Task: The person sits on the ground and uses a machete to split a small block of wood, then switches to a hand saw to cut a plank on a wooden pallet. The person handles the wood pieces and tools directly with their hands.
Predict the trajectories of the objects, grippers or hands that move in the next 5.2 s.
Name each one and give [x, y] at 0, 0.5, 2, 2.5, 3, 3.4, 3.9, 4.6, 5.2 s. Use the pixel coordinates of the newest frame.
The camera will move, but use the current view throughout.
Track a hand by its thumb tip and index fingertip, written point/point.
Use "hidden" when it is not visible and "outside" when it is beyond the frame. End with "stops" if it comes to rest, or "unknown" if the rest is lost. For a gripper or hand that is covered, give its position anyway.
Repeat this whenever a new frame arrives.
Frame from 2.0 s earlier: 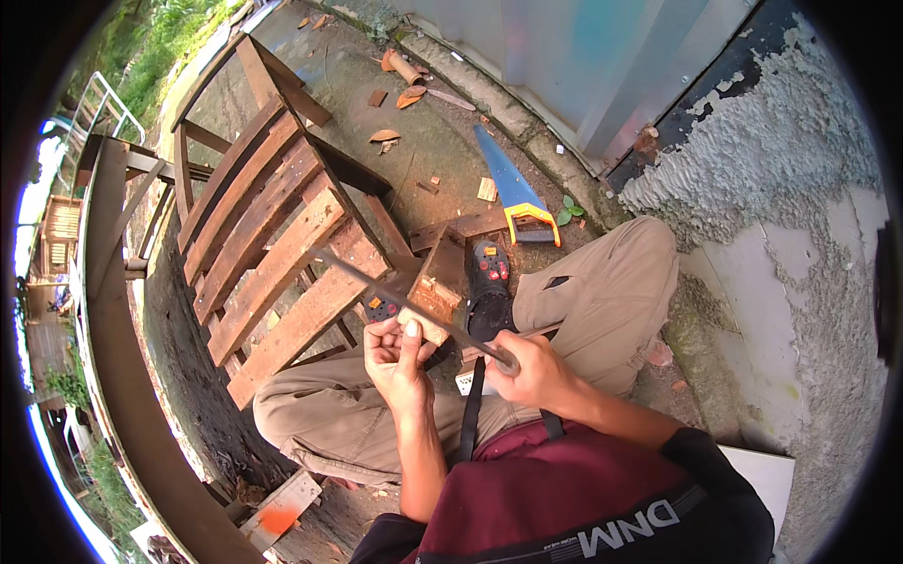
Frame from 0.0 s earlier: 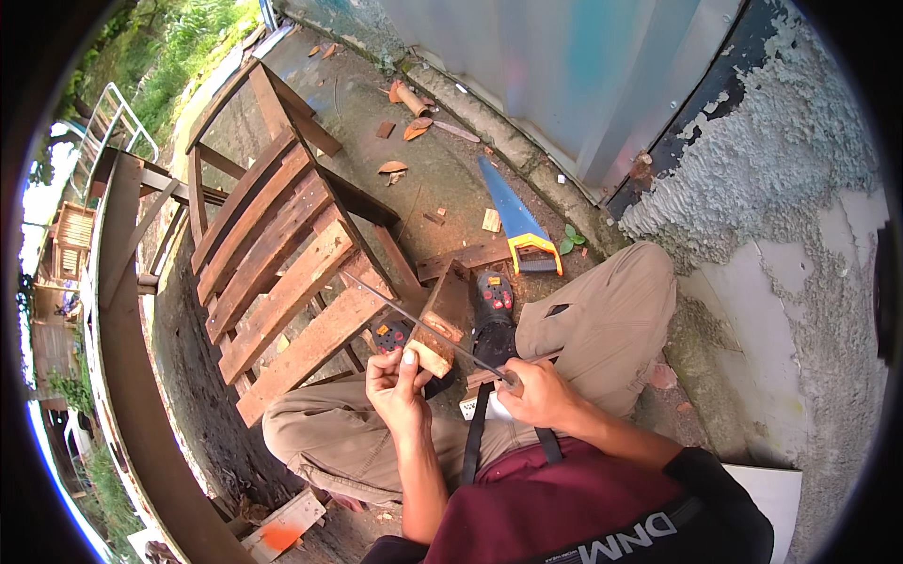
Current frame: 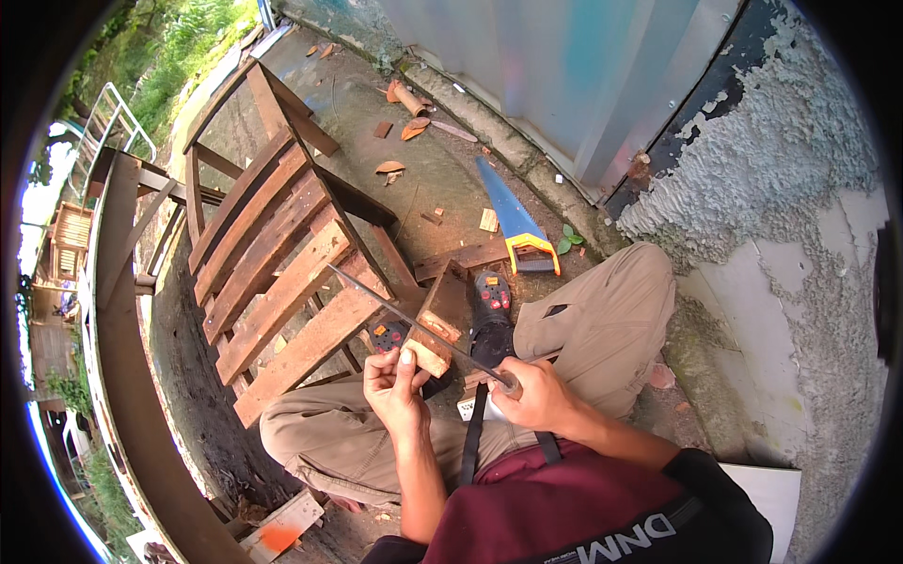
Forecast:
machete with wooden handle: [426, 327] [437, 343] [518, 231] [410, 368] [426, 347] [508, 136] [469, 237] hidden hidden
dark notched wooden plank: [442, 316] [442, 318] [404, 265] [405, 308] [394, 322] [364, 371] [373, 347] [396, 343] [384, 356]
left hand: [405, 352]/[394, 357] [411, 350]/[401, 352] [348, 317]/[380, 213] [319, 311]/[378, 273] [322, 315]/[390, 297] [293, 347]/[314, 317] [306, 320]/[331, 300] [331, 308]/[354, 282] [312, 328]/[337, 306]
right hand: [495, 389]/[502, 382] [494, 393]/[500, 381] [524, 292]/[545, 295] [470, 326]/[453, 313] [478, 286]/[473, 276] [509, 207]/[520, 216] [478, 255]/[483, 242] [345, 333]/[332, 324] [352, 299]/[343, 278]

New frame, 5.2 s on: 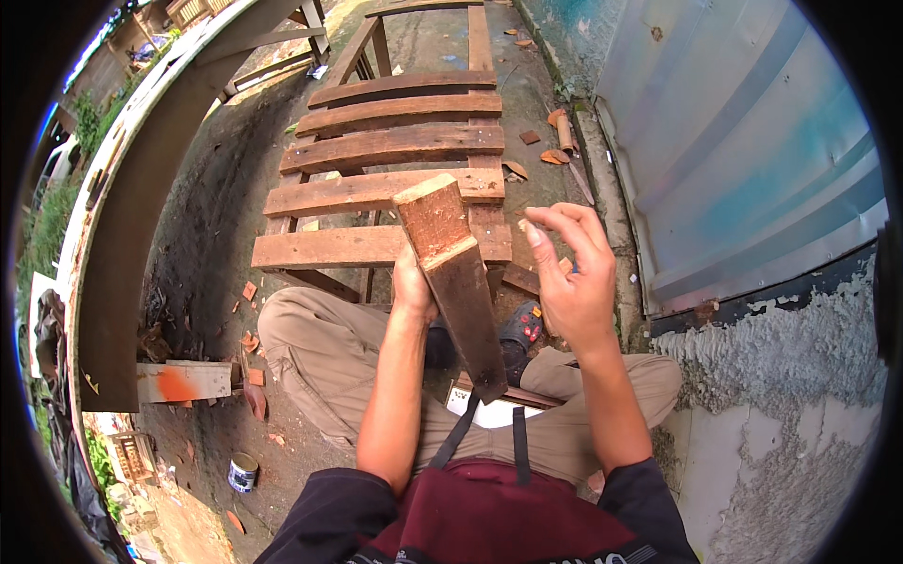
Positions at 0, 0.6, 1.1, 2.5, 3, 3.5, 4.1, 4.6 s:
dark notched wooden plank: [460, 299] [489, 297] [492, 287] [398, 46] [386, 75] [387, 77] [405, 73] [397, 74]
left hand: [418, 229]/[455, 230] [462, 229]/[493, 228] [442, 230]/[490, 236] [312, 97]/[309, 101] [316, 81]/[320, 92] [323, 86]/[323, 93] [322, 84]/[322, 90] [334, 85]/[318, 88]
right hand: [534, 232]/[537, 213] [507, 240]/[520, 228] [515, 242]/[524, 232] [462, 73]/[491, 46] [424, 73]/[429, 56] [421, 71]/[415, 63] [414, 77]/[424, 58] [412, 77]/[427, 57]

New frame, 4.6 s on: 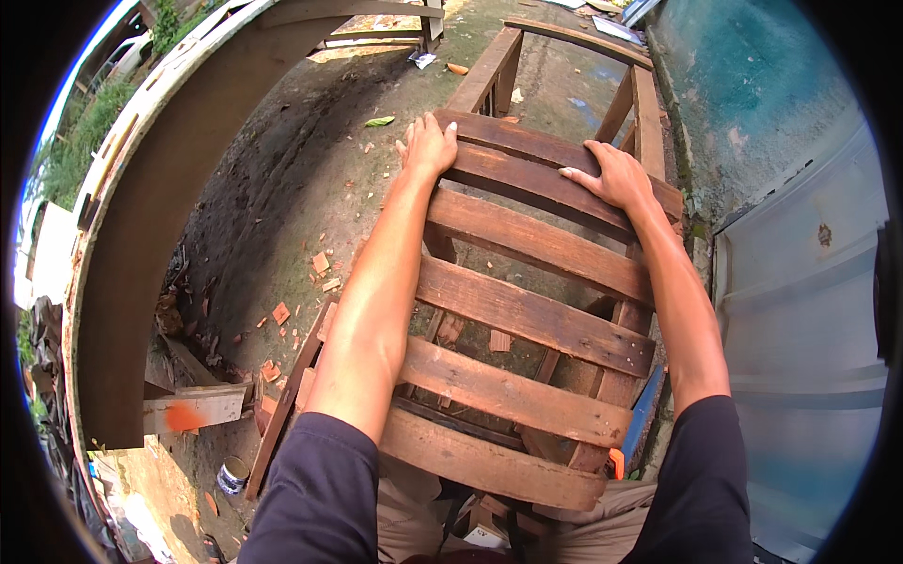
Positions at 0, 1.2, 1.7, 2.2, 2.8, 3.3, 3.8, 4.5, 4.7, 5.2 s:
dark notched wooden plank: [543, 148] outside [592, 540] [644, 510] [644, 482] [659, 485] [617, 479] outside hidden [673, 499]
hand saw with yellow-orange handle: [638, 423] [638, 423] [638, 423] [638, 423] [638, 423] [638, 423] [633, 442] [633, 435] [635, 437] [642, 445]
left hand: [451, 123]/[427, 114] outside/[643, 549] [590, 555]/[591, 520] [639, 520]/[643, 497] [648, 483]/[644, 454] [658, 482]/[673, 451] [619, 487]/[620, 457] unknown
right hand: [565, 169]/[589, 140] [624, 501]/[620, 481] [601, 466]/[600, 471] [583, 457]/[598, 449] [570, 445]/[582, 438] [565, 451]/[572, 442] [586, 449]/[601, 447] [592, 454]/[602, 451] [604, 448]/[614, 445] [625, 451]/[618, 454]

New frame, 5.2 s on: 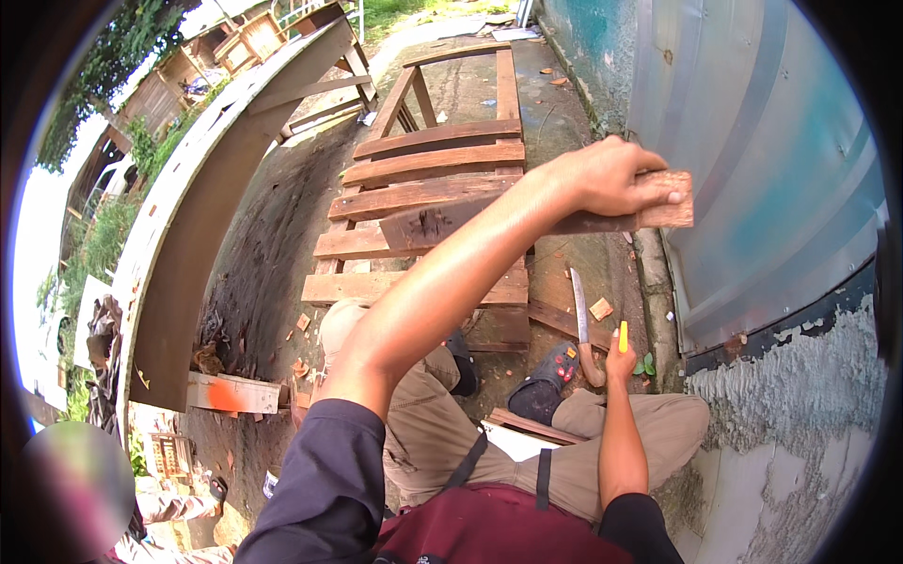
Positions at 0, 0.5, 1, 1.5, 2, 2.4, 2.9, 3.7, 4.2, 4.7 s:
dark notched wooden plank: [543, 214] [489, 243] [477, 251] [480, 251] [484, 257] stops
hand saw with yellow-orange handle: [624, 310] [638, 295] [642, 289] [579, 274] [585, 284] [577, 349] [574, 340] [581, 285] [575, 331] [572, 364]
left hand: [682, 199]/[660, 179] [570, 289]/[581, 239] [560, 278]/[546, 221] [553, 228]/[531, 225] [556, 236]/[536, 237] [553, 235]/[532, 238] [551, 235]/[529, 243] stops
right hand: [616, 329]/[617, 342] [631, 327]/[619, 343] [634, 349]/[617, 359] [572, 343]/[571, 362] [583, 360]/[580, 368] [565, 444]/[566, 438] [560, 434]/[563, 421] [578, 377]/[577, 379] [566, 426]/[567, 427] [566, 452]/[564, 448]

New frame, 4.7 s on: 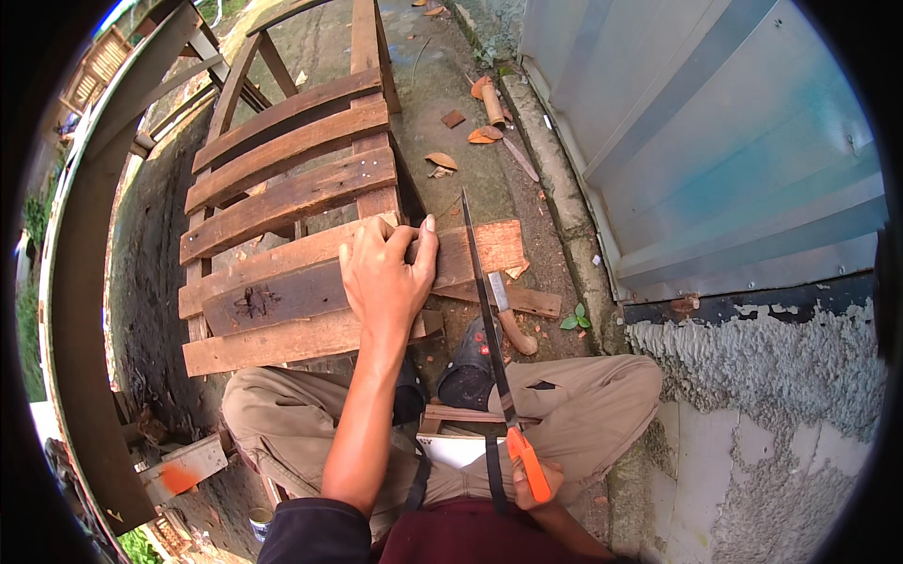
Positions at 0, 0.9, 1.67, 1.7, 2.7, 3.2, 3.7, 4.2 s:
dark notched wooden plank: [358, 279] [359, 277] [357, 286] [358, 284] [358, 275] [356, 272] [351, 275] [340, 270]
hand saw with yellow-orange handle: [498, 367] [483, 280] [489, 330] [489, 301] [490, 255] [485, 261] [500, 337] [502, 340]
left hand: [431, 227]/[411, 241] [425, 218]/[411, 235] [423, 226]/[410, 245] [423, 228]/[410, 248] [426, 222]/[409, 236] [415, 208]/[405, 221] [430, 209]/[408, 219] [432, 271]/[396, 215]
right hand: [516, 463]/[513, 457] [494, 391]/[497, 396] [506, 433]/[503, 434] [505, 418]/[502, 423] [489, 353]/[491, 357] [493, 360]/[495, 361] [507, 433]/[510, 433] [506, 441]/[506, 442]

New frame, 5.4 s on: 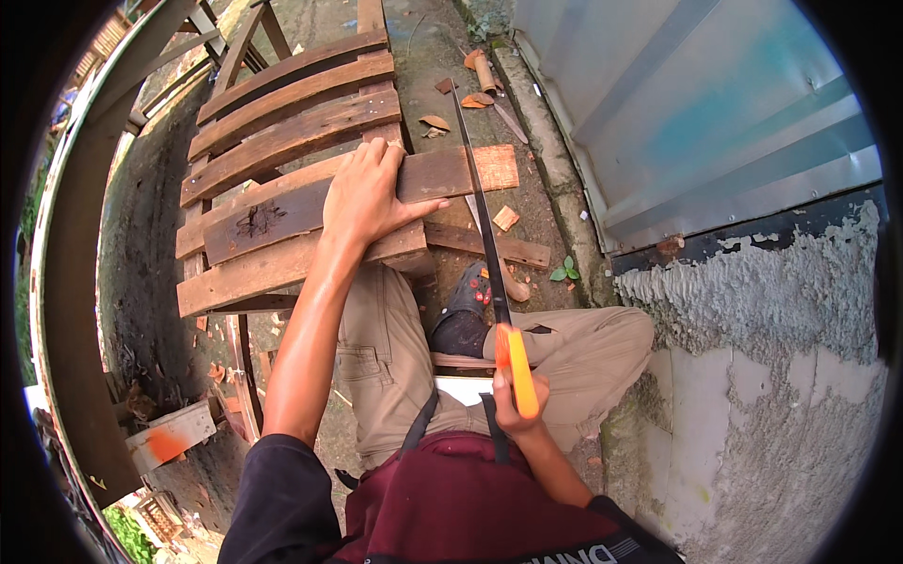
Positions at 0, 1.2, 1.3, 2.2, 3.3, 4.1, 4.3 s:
dark notched wooden plank: [353, 196] [366, 188] [363, 189] [371, 195] [369, 197] [361, 190] [360, 193]
hand saw with yellow-orange handle: [494, 268] [482, 219] [489, 239] [495, 249] [487, 275] [480, 141] [480, 180]
right hand: [498, 375]/[497, 370] [483, 308]/[487, 314] [491, 332]/[495, 338] [515, 358]/[514, 369] [501, 397]/[502, 404] [486, 238]/[490, 244] [483, 272]/[485, 286]

